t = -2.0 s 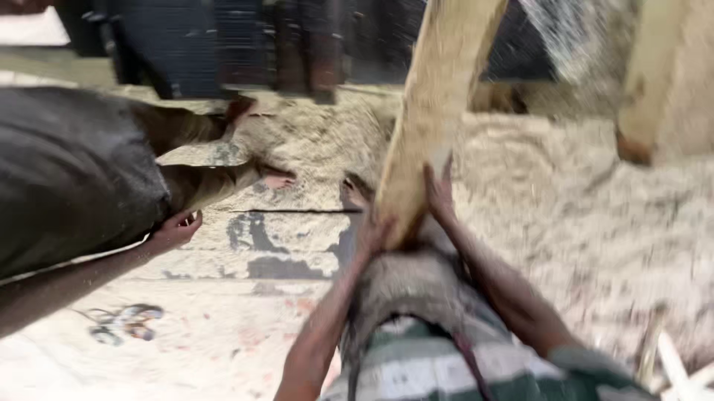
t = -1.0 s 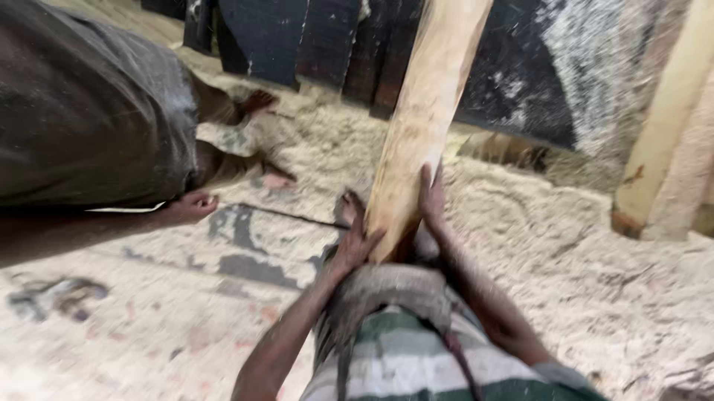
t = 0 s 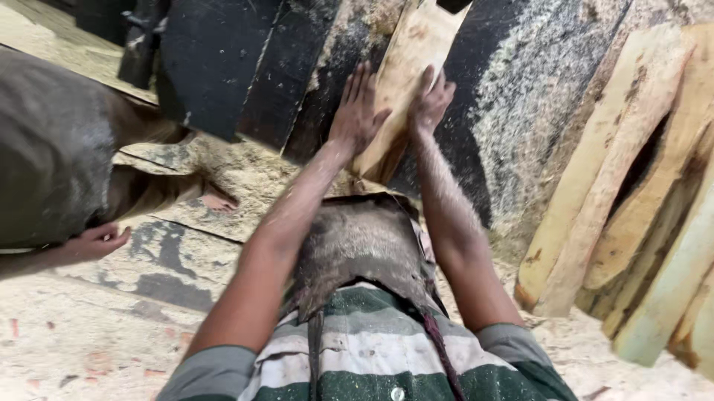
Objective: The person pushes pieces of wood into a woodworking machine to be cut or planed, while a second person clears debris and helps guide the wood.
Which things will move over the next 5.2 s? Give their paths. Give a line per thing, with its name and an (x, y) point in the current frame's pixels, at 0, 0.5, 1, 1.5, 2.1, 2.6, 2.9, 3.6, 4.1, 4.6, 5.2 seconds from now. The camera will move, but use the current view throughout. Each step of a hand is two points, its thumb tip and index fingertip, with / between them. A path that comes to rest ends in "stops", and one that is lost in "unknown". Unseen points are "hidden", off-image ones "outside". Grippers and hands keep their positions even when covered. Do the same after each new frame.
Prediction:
pale wooden plank: (407, 80) (412, 82) (418, 54) hidden hidden (446, 131) (402, 187) (377, 173) (401, 103) (409, 105) (418, 70)
left hand: (390, 113)/(370, 73) (350, 154)/(364, 131) (376, 104)/(380, 75) (324, 209)/(320, 192) (281, 288)/(274, 274) (298, 285)/(293, 268) (319, 293)/(314, 274) (312, 276)/(292, 248) (379, 163)/(360, 121) (352, 194)/(356, 163) (370, 123)/(383, 94)
right hand: (428, 75)/(440, 73) (404, 139)/(419, 128) (425, 86)/(439, 73) (473, 3)/outside (502, 201)/(541, 218) (446, 135)/(505, 126) (353, 236)/(418, 224) (354, 229)/(381, 214) (412, 116)/(431, 102) (397, 164)/(411, 150) (435, 92)/(441, 81)

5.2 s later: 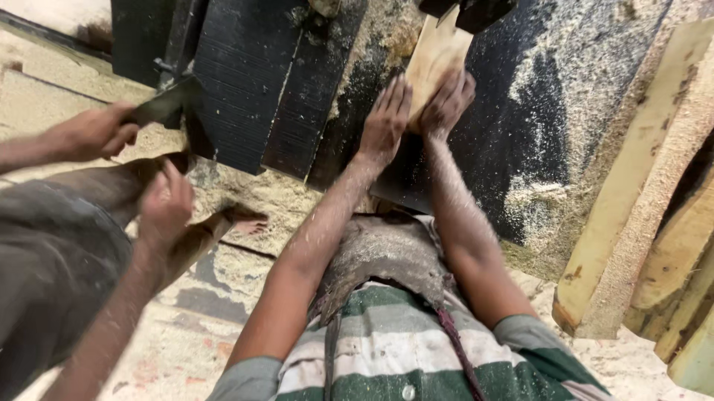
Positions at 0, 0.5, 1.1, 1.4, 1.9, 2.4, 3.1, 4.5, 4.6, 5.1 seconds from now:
pale wooden plank: (436, 61) (452, 71) (471, 83) (480, 89) (398, 179) (397, 142) (433, 92) hidden hidden (469, 110)
left hand: (394, 115)/(404, 86) (371, 180)/(369, 166) (331, 268)/(328, 258) (341, 282)/(339, 270) (340, 284)/(338, 273) (347, 255)/(337, 232) (401, 172)/(395, 118) (320, 283)/(316, 274) (317, 289)/(314, 282) (341, 260)/(336, 262)
right hand: (453, 81)/(458, 71) outside (535, 112)/(541, 107) (506, 140)/(525, 134) (345, 239)/(403, 222) (340, 205)/(399, 184) (418, 104)/(450, 87) (526, 104)/(531, 99) (505, 152)/(516, 141) (473, 141)/(507, 128)

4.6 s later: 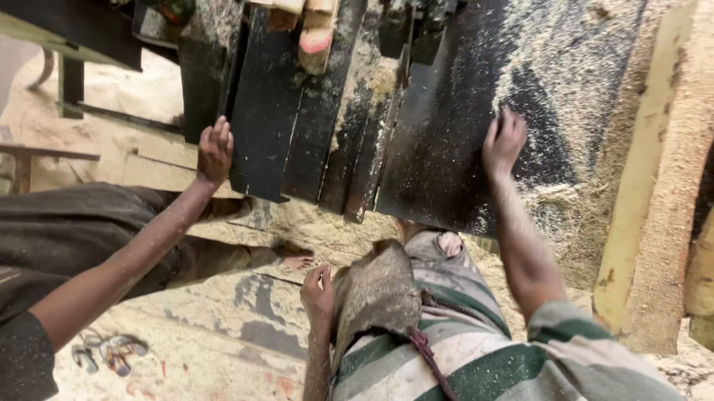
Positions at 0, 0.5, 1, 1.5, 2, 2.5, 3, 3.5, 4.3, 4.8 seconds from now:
pale wooden plank: hidden (445, 85) (362, 169) (351, 144) (371, 95) (364, 111) (381, 73) (393, 103) (411, 150) (326, 177)
left hand: (326, 271)/(325, 266) (345, 242)/(342, 246) (327, 284)/(336, 276) (333, 260)/(313, 225) (362, 173)/(329, 128) (326, 191)/(330, 172) (356, 103)/(349, 77) (310, 191)/(312, 177) (315, 257)/(310, 244) (302, 290)/(306, 298)
right hand: (494, 118)/(503, 106) (454, 112)/(487, 93) (323, 232)/(358, 207) (323, 187)/(357, 164) (347, 103)/(386, 77) (355, 157)/(367, 142) (398, 95)/(404, 76) (435, 197)/(454, 177) (391, 167)/(422, 147) (299, 241)/(327, 221)

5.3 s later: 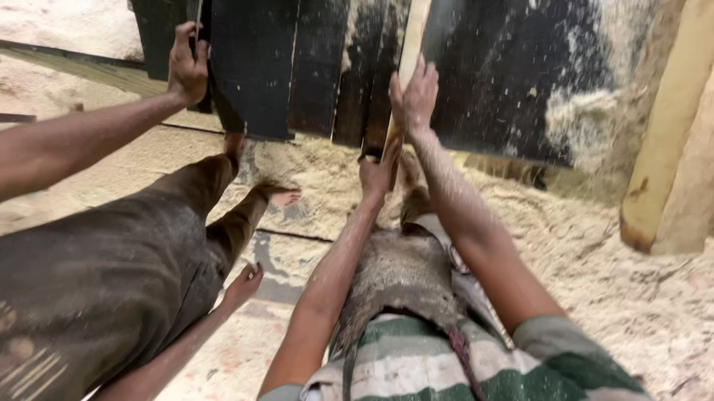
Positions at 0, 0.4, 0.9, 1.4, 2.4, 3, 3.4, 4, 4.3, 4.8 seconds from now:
pale wooden plank: (411, 56) (418, 55) outside (423, 14) hidden hidden hidden (490, 96) (441, 113) (390, 103)
left hand: (397, 147)/(383, 158) (413, 162)/(381, 134) (411, 93)/(394, 64) (433, 58)/(395, 17) (342, 231)/(321, 228) (335, 233)/(318, 231) (336, 239)/(320, 238) (362, 215)/(354, 207) (388, 234)/(381, 232) (370, 219)/(370, 226)
right hand: (395, 75)/(425, 55) (391, 115)/(419, 98) (406, 43)/(436, 28) (464, 97)/(469, 70) (498, 32)/(513, 4) outside (512, 18)/outside (460, 132)/(498, 107) (383, 202)/(407, 166) (372, 156)/(386, 142)

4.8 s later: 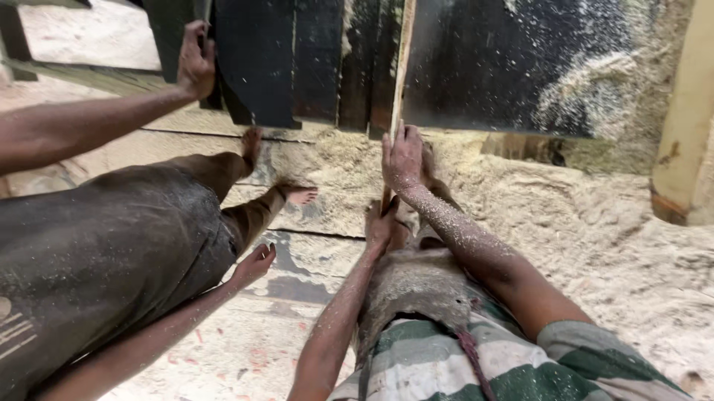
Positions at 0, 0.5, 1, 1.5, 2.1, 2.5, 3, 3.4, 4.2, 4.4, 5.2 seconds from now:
pale wooden plank: (402, 78) (400, 43) outside outside hidden hidden hidden hidden hidden hidden hidden
thick yellow timber with rough pinkish side: (689, 128) (689, 128) (689, 128) (689, 128) (689, 128) (689, 128) (686, 135) (704, 23) (532, 68) (487, 114) (483, 56)
left hand: (393, 199)/(393, 206) (404, 137)/(373, 117) (391, 40)/(375, 3) (397, 55)/(359, 16) (351, 228)/(330, 224) (353, 248)/(335, 248) (392, 189)/(375, 186) (592, 96)/(569, 109) (479, 207)/(465, 188) (460, 242)/(451, 227) (446, 179)/(437, 168)
right hand: (387, 134)/(401, 119) (395, 28)/(410, 19) (442, 62)/(441, 50) (460, 115)/(467, 100) (457, 113)/(473, 89) (488, 166)/(485, 155) (682, 226)/(653, 204) (654, 138)/(605, 127) (511, 183)/(513, 171) (496, 208)/(497, 199) (491, 148)/(492, 141)

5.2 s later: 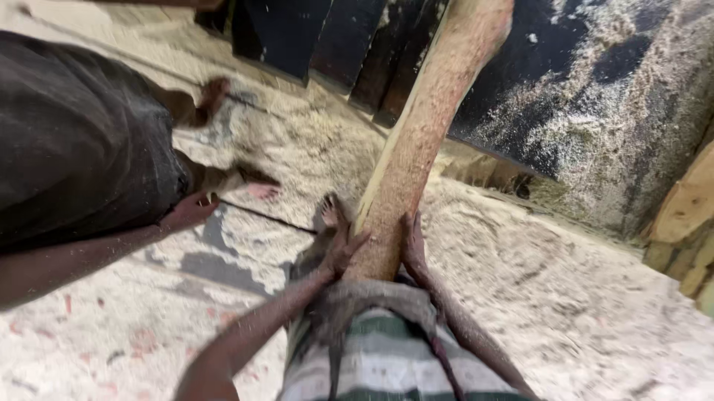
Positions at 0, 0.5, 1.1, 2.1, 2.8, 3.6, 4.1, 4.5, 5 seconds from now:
thick yellow timber with rough pinkish side: (424, 134) (453, 70) (470, 22) outside outside (486, 65) (414, 169) (381, 179) (408, 111)
left hand: (363, 233)/(357, 218) (416, 161)/(398, 124) (463, 29)/outside (435, 29)/outside (373, 183)/(364, 174) (369, 220)/(362, 202) (371, 257)/(360, 241) (334, 286)/(328, 271) (359, 220)/(343, 188)
right hand: (409, 216)/(412, 208) (435, 161)/(437, 145) (482, 42)/(488, 19) outside (522, 19)/outside (500, 107)/(548, 103) (364, 226)/(419, 199) (332, 257)/(371, 225) (355, 192)/(415, 160)

